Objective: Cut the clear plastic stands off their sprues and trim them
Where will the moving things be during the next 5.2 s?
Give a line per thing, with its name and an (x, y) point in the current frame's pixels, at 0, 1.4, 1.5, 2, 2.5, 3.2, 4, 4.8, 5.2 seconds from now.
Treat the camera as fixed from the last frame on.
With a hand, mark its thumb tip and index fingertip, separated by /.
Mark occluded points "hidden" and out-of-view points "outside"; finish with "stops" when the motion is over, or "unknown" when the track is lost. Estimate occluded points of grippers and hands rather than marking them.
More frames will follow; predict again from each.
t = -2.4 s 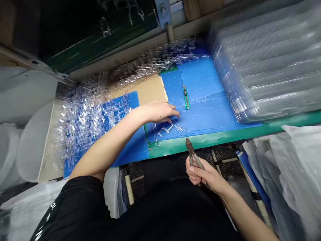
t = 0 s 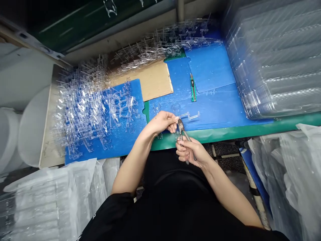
grey cutting pliers: (184, 134) (216, 72) (215, 74) (214, 80) stops
green utility knife: (193, 88) (193, 88) (193, 88) (194, 81) (178, 136) (171, 154) (172, 161) (175, 157) (180, 137)
clear plastic stand: (178, 126) (174, 120) (174, 120) (177, 107) (146, 141) (148, 152) (149, 153) (153, 152) (154, 152)
right hand: (178, 142)/(182, 142) (213, 81)/(224, 76) (212, 80)/(223, 72) (192, 81)/(193, 82) (173, 140)/(170, 137) (165, 159)/(162, 156) (166, 169)/(161, 169) (165, 163)/(164, 164) (172, 143)/(173, 145)

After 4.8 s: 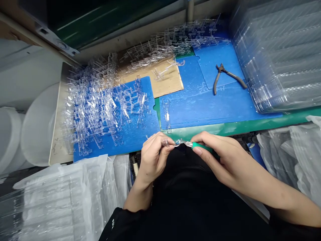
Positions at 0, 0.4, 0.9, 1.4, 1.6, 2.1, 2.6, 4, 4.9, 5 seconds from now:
green utility knife: (198, 146) (200, 128) (189, 145) (191, 149) (192, 149) (193, 135) (200, 139) (198, 153) (221, 146) (216, 148)
clear plastic stand: (173, 143) (174, 144) (176, 147) (179, 150) (179, 150) (179, 150) (160, 129) (173, 142) (183, 133) hidden
left hand: (171, 144)/(174, 145) (173, 145)/(176, 147) (169, 148)/(179, 153) (174, 150)/(181, 154) (175, 150)/(181, 154) (176, 150)/(183, 156) (141, 111)/(131, 92) (177, 147)/(176, 141) (216, 185)/(199, 179) (220, 195)/(207, 190)
right hand: (194, 149)/(191, 151) (195, 132)/(195, 135) (192, 152)/(180, 144) (196, 154)/(183, 149) (196, 153)/(181, 146) (194, 137)/(186, 136) (187, 139)/(185, 141) (196, 155)/(191, 155) (204, 144)/(205, 135) (202, 151)/(202, 140)

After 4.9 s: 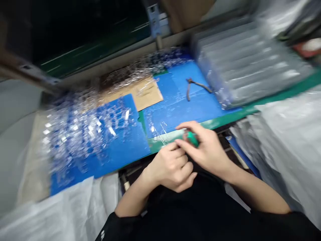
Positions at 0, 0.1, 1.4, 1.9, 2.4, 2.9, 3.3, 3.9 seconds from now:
green utility knife: (192, 138) (190, 141) hidden outside outside outside outside outside
clear plastic stand: (164, 136) hidden hidden hidden outside (309, 162) (304, 162) (305, 161)
left hand: (194, 172)/(181, 172) (200, 181)/(190, 181) (152, 119)/(148, 120) unknown

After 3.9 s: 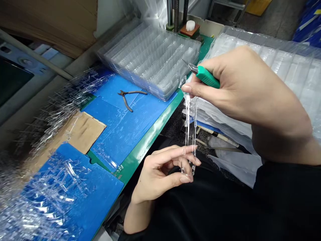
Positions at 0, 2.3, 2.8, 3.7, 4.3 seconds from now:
green utility knife: (206, 76) (128, 141) (117, 174) (101, 183) (106, 164)
clear plastic stand: (108, 159) (78, 189) (84, 193) (89, 195) (89, 197)
left hand: (191, 183)/(192, 147) (86, 186)/(87, 180) (87, 192)/(92, 187) (76, 204)/(102, 195) (76, 205)/(102, 195)
right hand: (180, 88)/(208, 98) (124, 154)/(111, 151) (107, 182)/(96, 185) (91, 191)/(67, 201) (93, 175)/(91, 177)

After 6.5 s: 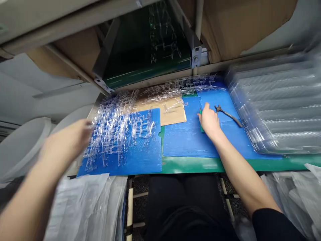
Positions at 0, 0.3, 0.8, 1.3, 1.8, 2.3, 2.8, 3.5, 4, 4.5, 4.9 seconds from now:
grey cutting pliers: (224, 113) (221, 113) (229, 125) (186, 174) (187, 174) (186, 173) (188, 163) (216, 199) (197, 174) (193, 175) (195, 175)
clear plastic sprue: (173, 107) (175, 107) (168, 110) (182, 150) (187, 154) (187, 154) (191, 146) (193, 143) (197, 150) (197, 154) (199, 155)
clear plastic stand: hidden hidden (152, 118) (166, 155) (171, 155) (171, 156) (178, 151) (176, 142) stops
clear plastic stand: hidden hidden (180, 100) (202, 144) (205, 148) (206, 151) (202, 145) (208, 141) (183, 154) (183, 156) (184, 157)
right hand: (201, 116)/(207, 110) (213, 120)/(226, 114) (222, 134)/(227, 125) (181, 185)/(183, 184) (182, 185)/(184, 185) (182, 187)/(183, 188) (184, 173)/(186, 172) (210, 207)/(208, 205) (193, 185)/(194, 184) (189, 186)/(190, 185) (191, 187)/(190, 185)

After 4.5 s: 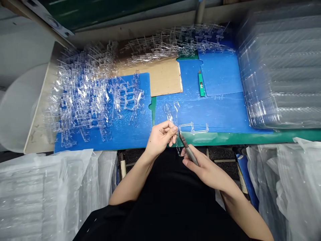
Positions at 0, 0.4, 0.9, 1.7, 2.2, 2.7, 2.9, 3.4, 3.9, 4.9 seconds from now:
grey cutting pliers: (188, 149) (190, 149) (193, 150) (205, 138) (220, 153) (207, 150) (206, 151) (225, 165) (233, 118) (229, 80)
green utility knife: (201, 84) (201, 84) (201, 84) (201, 84) (201, 84) (201, 84) (201, 84) (201, 84) (201, 84) (218, 97)
clear plastic sprue: (194, 128) (195, 129) (199, 130) (220, 115) (220, 115) (220, 115) (220, 115) (220, 115) hidden hidden
clear plastic stand: (177, 130) (178, 131) (181, 133) (194, 128) (205, 133) (200, 121) (198, 116) (189, 119) (189, 119) (187, 113)
left hand: (178, 126)/(174, 135) (179, 126)/(175, 136) (183, 128)/(178, 137) (201, 117)/(192, 125) (203, 120)/(194, 124) unknown
right hand: (183, 159)/(183, 158) (184, 160)/(183, 158) (187, 161)/(187, 162) (198, 144)/(197, 145) (210, 153)/(206, 153) (200, 150)/(200, 148) (199, 149)/(199, 148) (215, 162)/(217, 159) (222, 124)/(227, 113) (215, 90)/(211, 97)

